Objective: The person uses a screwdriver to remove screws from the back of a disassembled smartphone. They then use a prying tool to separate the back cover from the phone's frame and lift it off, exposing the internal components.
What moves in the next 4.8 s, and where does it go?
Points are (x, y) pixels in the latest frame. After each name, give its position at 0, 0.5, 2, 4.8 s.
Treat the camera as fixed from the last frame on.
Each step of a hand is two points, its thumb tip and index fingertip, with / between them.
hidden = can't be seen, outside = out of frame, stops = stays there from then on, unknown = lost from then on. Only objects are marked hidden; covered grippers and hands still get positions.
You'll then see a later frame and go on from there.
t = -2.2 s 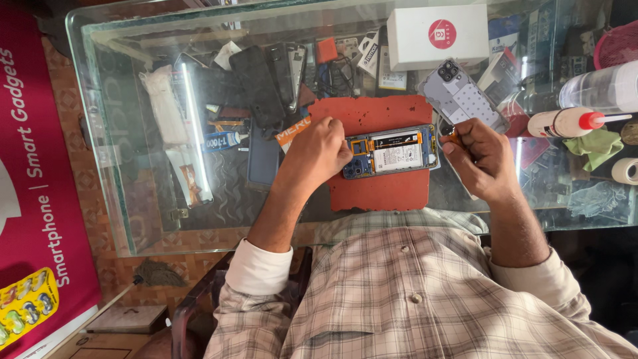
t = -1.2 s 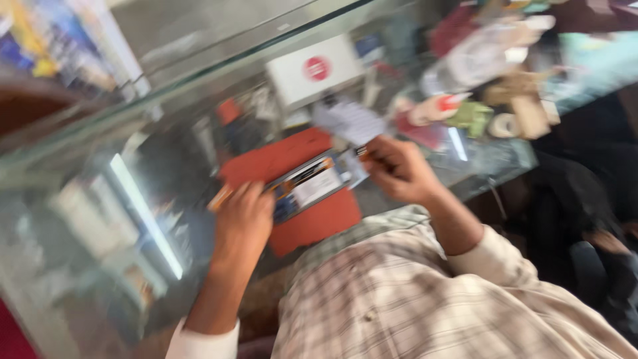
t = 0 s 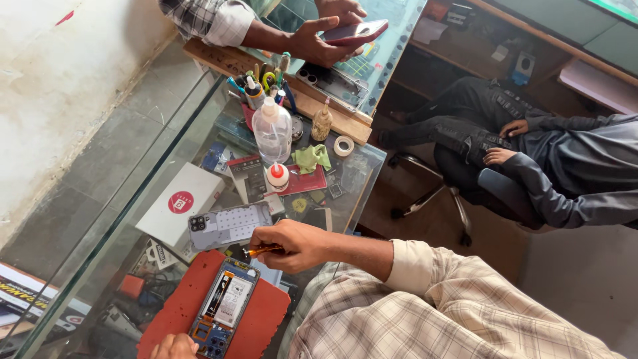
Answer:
opened blue smartphone: (223, 309) (229, 305) (225, 304) (224, 292)
left hand: (195, 343)/(187, 345) (201, 340)/(194, 342) (223, 348)/(176, 343) (225, 345)/(187, 348)
right hand: (265, 261)/(259, 253) (267, 266)/(256, 259) (239, 355)/outside (223, 353)/outside

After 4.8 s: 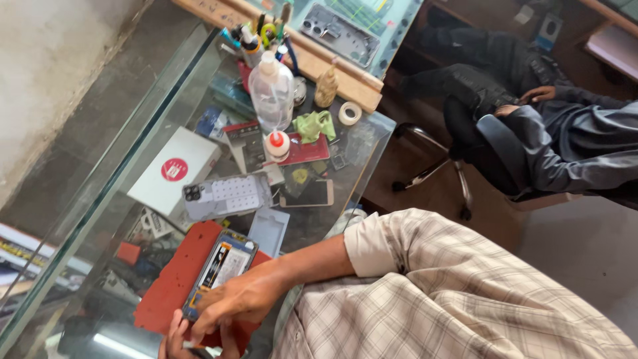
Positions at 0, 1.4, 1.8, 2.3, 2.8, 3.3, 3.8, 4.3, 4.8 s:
opened blue smartphone: (221, 273) (205, 318) (197, 325) (198, 316) (198, 319) stops
orange precision screwdriver: hidden (258, 246) (239, 278) (186, 347) outside outside outside outside outside
left hand: (223, 323)/(185, 327) (203, 356)/outside outside/(147, 350) outside/(150, 358) outside/(149, 358) (207, 358)/(152, 355) outside/(149, 358) stops
right hand: (222, 332)/(196, 344) (260, 257)/(263, 223) (244, 287)/(241, 265) (199, 349)/(180, 348) outside (200, 358)/outside (214, 345)/outside outside outside

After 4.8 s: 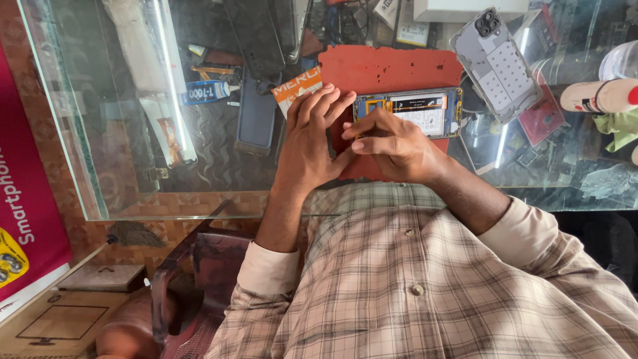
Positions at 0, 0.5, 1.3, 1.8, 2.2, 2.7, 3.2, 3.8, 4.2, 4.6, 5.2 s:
orange precision screwdriver: (359, 139) (359, 142) (362, 173) (363, 189) (384, 133) (380, 129) (366, 139) hidden hidden hidden (376, 131)
left hand: (356, 145)/(352, 94) (357, 144)/(351, 94) (359, 146)/(353, 94) (348, 137)/(341, 96) (368, 147)/(343, 92) (369, 146)/(342, 92) (361, 145)/(348, 93) stops
right hand: (364, 147)/(353, 145) (362, 152)/(353, 151) (371, 146)/(354, 140) (371, 188)/(355, 184) (377, 144)/(394, 126) (375, 138)/(390, 123) (367, 148)/(369, 139) (364, 138)/(367, 133) (365, 141)/(367, 135) (359, 140)/(369, 122) (376, 141)/(392, 118)

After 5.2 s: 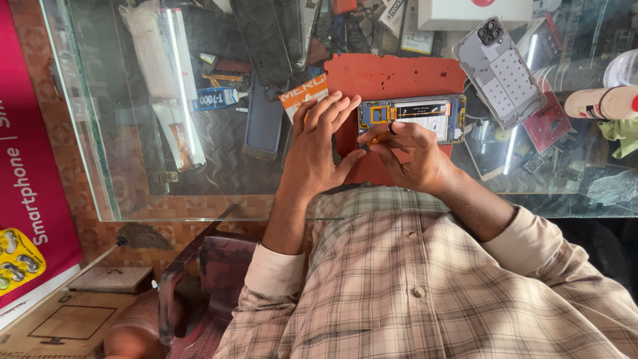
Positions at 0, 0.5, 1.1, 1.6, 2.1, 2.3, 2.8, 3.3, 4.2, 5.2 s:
opened blue smartphone: (412, 118) (411, 121) (412, 121) (412, 121) (415, 119) (413, 120) (415, 117) (411, 125) (404, 123) (425, 114)
orange precision screwdriver: (379, 138) (362, 153) (364, 153) hidden hidden hidden (366, 141) (399, 94) (379, 98) hidden
left hand: (367, 152)/(348, 101) (366, 147)/(351, 99) (366, 151)/(353, 100) (369, 154)/(354, 101) (368, 150)/(353, 100) (366, 148)/(354, 99) (369, 151)/(352, 99) (368, 147)/(355, 100) (368, 148)/(354, 113) (369, 149)/(356, 115)
right hand: (379, 147)/(394, 125) (359, 173)/(353, 163) (363, 169)/(359, 166) (365, 167)/(359, 162) (364, 155)/(365, 146) (371, 158)/(369, 152) (364, 153)/(371, 135) (397, 106)/(430, 70) (378, 105)/(398, 80) (361, 115)/(368, 95)

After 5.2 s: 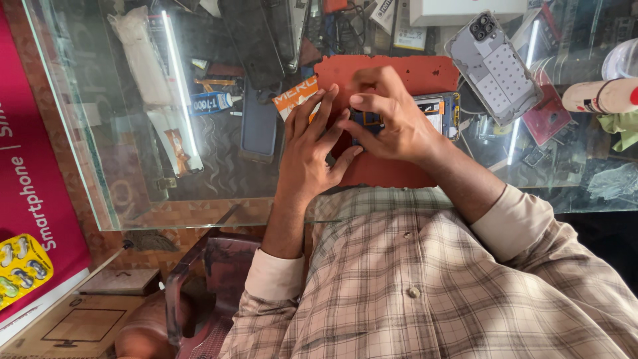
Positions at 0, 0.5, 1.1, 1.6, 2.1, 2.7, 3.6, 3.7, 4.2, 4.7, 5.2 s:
opened blue smartphone: (419, 113) (422, 113) (423, 112) (423, 113) (401, 128) (401, 128) (401, 128) (401, 128) (401, 128) (398, 129) (394, 125)
orange precision screwdriver: hidden hidden hidden hidden (420, 81) (460, 124) (499, 131) (511, 133) (474, 142) (448, 134) (451, 119)
left hand: (362, 149)/(348, 115) (362, 148)/(349, 111) (361, 150)/(349, 112) (361, 150)/(346, 118) (348, 127)/(341, 111) (346, 107)/(344, 108) (372, 117)/(367, 110) (403, 105)/(404, 97) (457, 81)/(468, 63) (370, 165)/(377, 122) (354, 127)/(339, 89)
right hand: (353, 116)/(356, 96) (360, 108)/(358, 93) (355, 108)/(359, 88) (359, 113)/(362, 91) (404, 100)/(443, 63) (443, 138)/(490, 101) (492, 142)/(526, 94) (498, 142)/(529, 98) (453, 157)/(465, 121) (449, 157)/(440, 117) (439, 130)/(437, 124)

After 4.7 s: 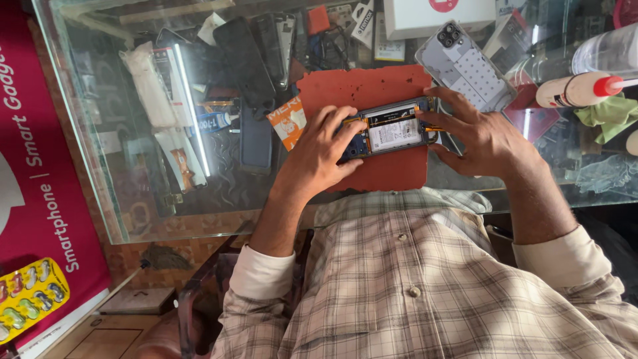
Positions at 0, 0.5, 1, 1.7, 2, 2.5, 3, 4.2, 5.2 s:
opened blue smartphone: (386, 130) (381, 126) (382, 127) (379, 129) (383, 163) (394, 163) (391, 166) (369, 135) (365, 134)
orange precision screwdriver: (433, 130) (436, 116) (435, 118) (437, 125) (428, 184) (437, 186) (434, 184) (434, 131) (413, 143)
left hand: (360, 165)/(361, 123) (337, 129)/(319, 94) (358, 151)/(325, 91) (329, 143)/(299, 91) (316, 133)/(314, 120) (361, 118)/(356, 117) (448, 74)/(456, 61) (375, 168)/(348, 117) (349, 173)/(313, 126)
right hand: (437, 152)/(423, 114) (424, 127)/(423, 122) (423, 127)/(421, 122) (425, 136)/(431, 123) (445, 170)/(429, 166) (457, 175)/(435, 167) (452, 176)/(431, 167) (432, 137)/(463, 121) (411, 151)/(420, 139)

